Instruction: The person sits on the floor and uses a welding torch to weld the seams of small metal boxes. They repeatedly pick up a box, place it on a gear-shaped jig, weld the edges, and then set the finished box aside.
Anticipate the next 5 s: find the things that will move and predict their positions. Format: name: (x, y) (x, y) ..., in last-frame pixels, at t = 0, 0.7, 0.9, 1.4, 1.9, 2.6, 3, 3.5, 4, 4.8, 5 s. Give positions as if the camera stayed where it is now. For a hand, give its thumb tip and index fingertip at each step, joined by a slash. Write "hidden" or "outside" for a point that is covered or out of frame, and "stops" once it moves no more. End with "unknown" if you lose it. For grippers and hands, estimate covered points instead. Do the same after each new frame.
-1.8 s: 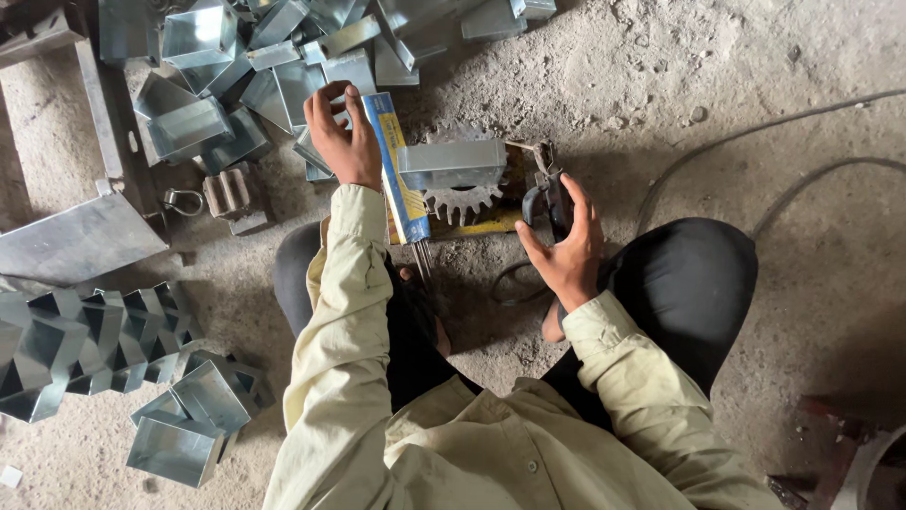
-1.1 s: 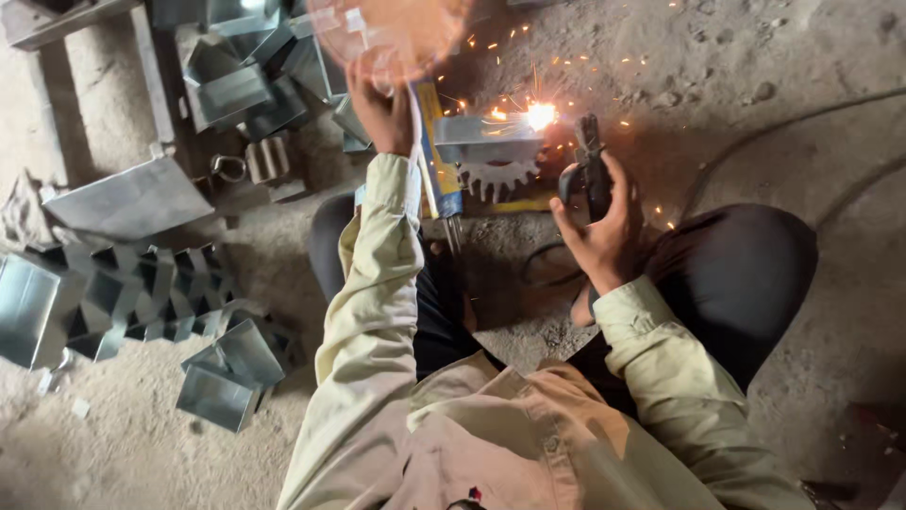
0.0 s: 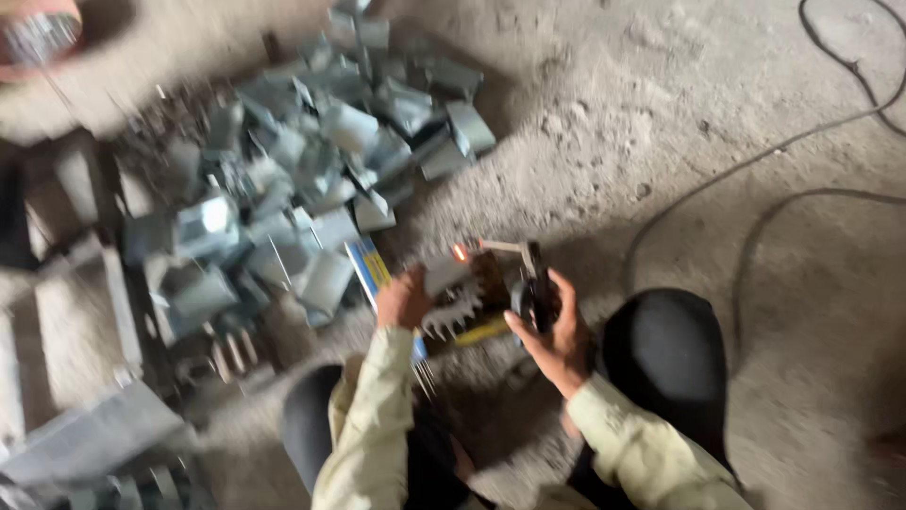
black welding electrode holder: (534, 290) (519, 271) (519, 269) (519, 266) (523, 266) (538, 262) (539, 263) (527, 268) (526, 270) (531, 264) (542, 258)
small sheet-metal box: (442, 275) (432, 231) (435, 228) (434, 229) (434, 229) (435, 228) (439, 234) (454, 247) (443, 247) stops
left hand: (441, 289)/(418, 267) (429, 228)/(429, 238) (426, 230)/(425, 244) (393, 233)/(402, 235) (394, 236)/(402, 237) (423, 223)/(434, 225) (449, 256)/(455, 256) (452, 229)/(447, 232) (372, 186)/(374, 186) (365, 199)/(356, 183) (433, 233)/(422, 207)
right hand: (509, 314)/(549, 271) (495, 294)/(530, 249) (496, 293)/(528, 248) (499, 293)/(531, 249) (502, 295)/(535, 250) (513, 290)/(554, 248) (514, 290)/(553, 248) (505, 294)/(540, 250) (504, 294)/(538, 250) (508, 289)/(547, 247) (515, 284)/(556, 244)

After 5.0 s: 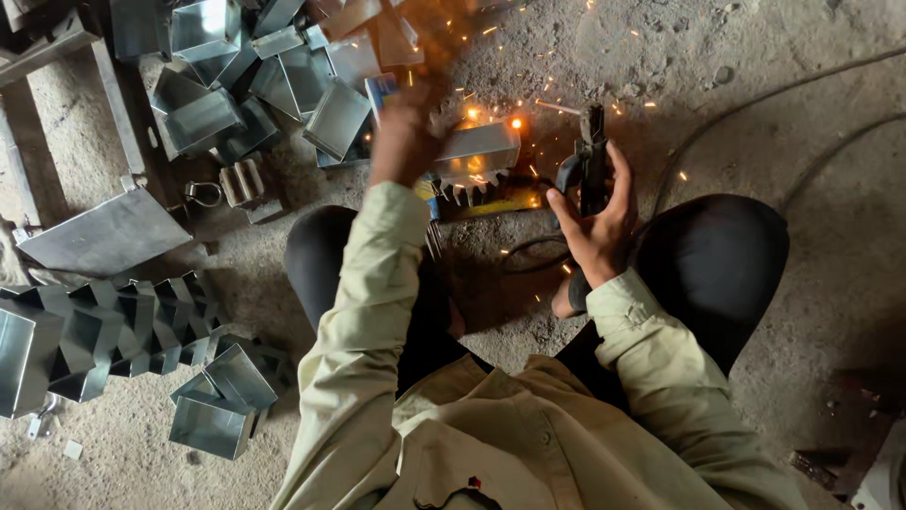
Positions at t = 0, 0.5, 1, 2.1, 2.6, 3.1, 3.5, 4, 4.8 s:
black welding electrode holder: (590, 162) (580, 167) (565, 176) (565, 175) (578, 169) (567, 179) (565, 182) (566, 179) (581, 174)
small sheet-metal box: (471, 147) (466, 96) (469, 105) (470, 106) (470, 106) (470, 106) (470, 106) (470, 106) (457, 109)
left hand: (454, 124)/(441, 89) (473, 105)/(456, 102) (471, 108)/(471, 113) (395, 106)/(393, 109) (391, 103)/(394, 107) (388, 102)/(393, 106) (390, 104)/(395, 109) (395, 105)/(399, 109) (450, 97)/(454, 102)
right hand: (552, 193)/(612, 144) (546, 198)/(602, 147) (536, 206)/(584, 152) (539, 210)/(583, 156) (544, 201)/(598, 150) (537, 212)/(589, 163) (537, 211)/(586, 163) (536, 209)/(586, 161) (548, 197)/(606, 155)

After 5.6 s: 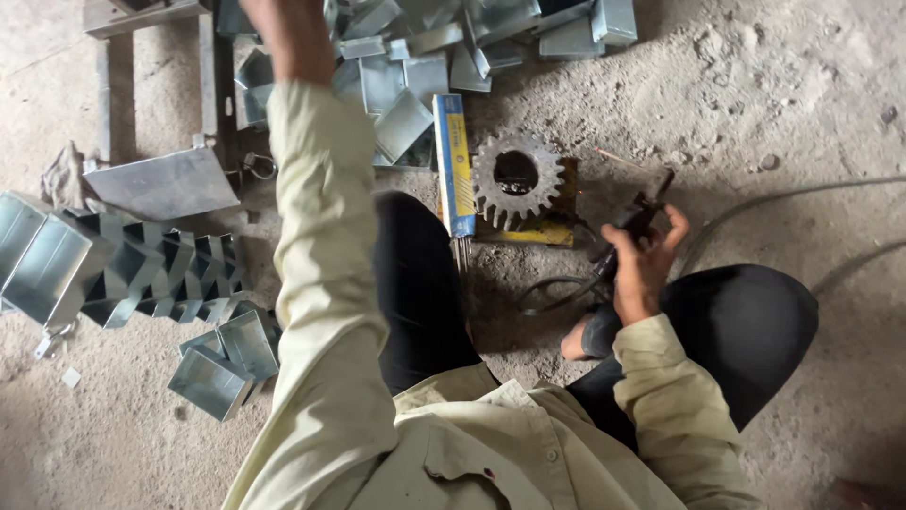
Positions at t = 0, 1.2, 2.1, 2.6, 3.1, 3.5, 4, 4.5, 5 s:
black welding electrode holder: (634, 227) (632, 259) (619, 202) (597, 191) (595, 192) (594, 194) (598, 193) (603, 191) (616, 192)
small sheet-metal box: (208, 382) (177, 399) (523, 140) (527, 145) (521, 148) (521, 148) (521, 148) (521, 148) (537, 140)
right hand: (614, 228)/(658, 207) (631, 238)/(636, 236) (587, 211)/(645, 190) (562, 211)/(622, 177) (561, 214)/(619, 176) (561, 215)/(618, 178) (563, 217)/(619, 180) (565, 215)/(619, 179) (576, 211)/(637, 183)

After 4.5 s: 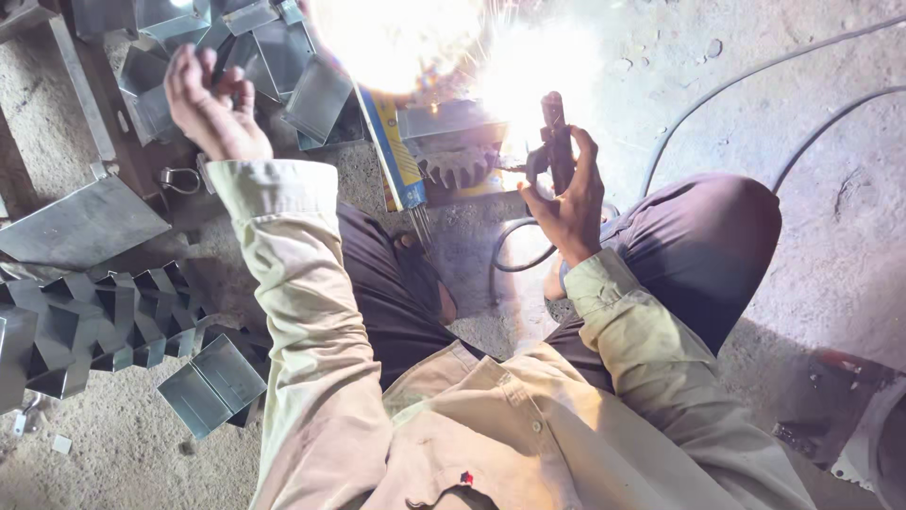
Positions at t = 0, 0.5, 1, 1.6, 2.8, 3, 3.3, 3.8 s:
black welding electrode holder: (555, 146) (570, 142) (539, 151) (535, 151) (539, 149) (538, 148) (538, 148) (555, 176)
small sheet-metal box: (453, 122) (467, 105) (427, 99) (434, 102) stops
left hand: (195, 57)/(194, 46) (463, 122)/(442, 97) (436, 89)/(438, 92) (437, 102)/(436, 110) (355, 131)/(370, 130) (331, 134)/(349, 132) (312, 132)/(328, 129) (430, 106)/(424, 102)
right hand: (521, 183)/(569, 128) (532, 174)/(590, 125) (506, 186)/(557, 130) (506, 184)/(555, 127) (512, 186)/(559, 127) (514, 187)/(557, 126) (510, 185)/(558, 127) (558, 155)/(553, 154)

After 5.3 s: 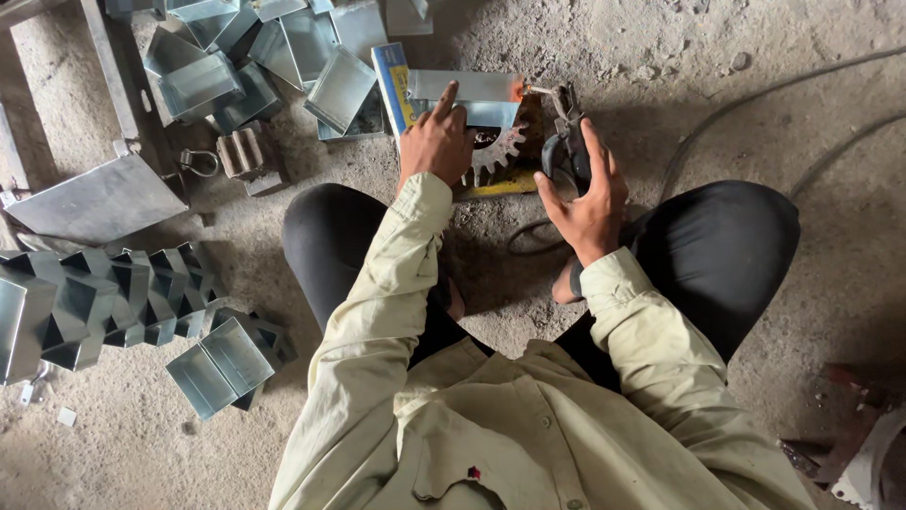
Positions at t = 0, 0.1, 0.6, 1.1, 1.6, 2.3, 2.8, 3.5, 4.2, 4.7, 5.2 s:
black welding electrode holder: (568, 143) (566, 144) (564, 145) (566, 150) (588, 136) (578, 137) (567, 138) (571, 136) (588, 132) (582, 134) (565, 142)
small sheet-metal box: (464, 96) (464, 97) (467, 95) (467, 95) (459, 95) (482, 103) (488, 105) (482, 117) (482, 117) (473, 59) (466, 88)
left hand: (469, 131)/(458, 115) (463, 122)/(453, 108) (450, 115)/(441, 90) (459, 120)/(447, 109) (451, 85)/(460, 95) (473, 101)/(474, 101) (462, 82)/(460, 62) (414, 68)/(404, 60) (433, 66)/(429, 44) (480, 87)/(464, 80) (468, 84)/(463, 90)
right hand: (541, 175)/(588, 120) (539, 175)/(585, 120) (540, 177)/(582, 122) (542, 177)/(583, 121) (551, 167)/(611, 115) (544, 168)/(601, 118) (536, 170)/(585, 116) (541, 171)/(591, 115) (548, 164)/(607, 116) (546, 163)/(603, 113) (537, 174)/(582, 120)

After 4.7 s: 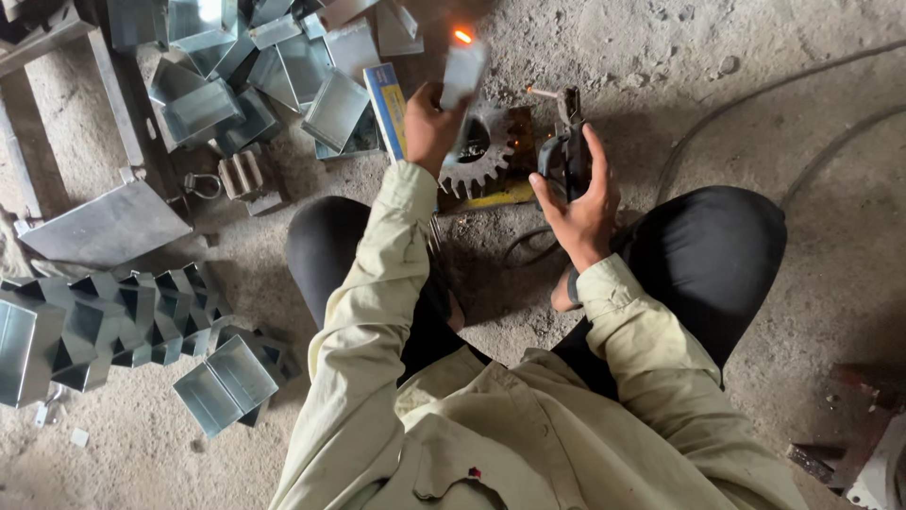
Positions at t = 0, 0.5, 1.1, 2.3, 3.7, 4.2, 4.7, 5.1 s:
black welding electrode holder: (569, 147) (552, 156) (555, 160) (571, 157) (567, 155) (593, 153) (583, 146) (583, 145)
small sheet-metal box: (462, 76) (457, 104) (462, 105) (459, 110) hidden hidden hidden hidden
side-by-side pair of sheet-metal boxes: (225, 385) (225, 385) (225, 385) (225, 385) (224, 393) (236, 404) (279, 338) (316, 293)
left hand: (470, 103)/(455, 97) (459, 100)/(454, 106) (411, 107)/(402, 121) (442, 101)/(444, 101) (298, 365)/(244, 384) (298, 374)/(264, 390) (329, 329)/(312, 336) (381, 294)/(344, 281)
right hand: (535, 176)/(589, 127) (527, 187)/(568, 134) (531, 190)/(569, 138) (539, 182)/(591, 135) (562, 183)/(581, 135) (588, 172)/(609, 123) (579, 168)/(598, 116) (583, 167)/(597, 114)

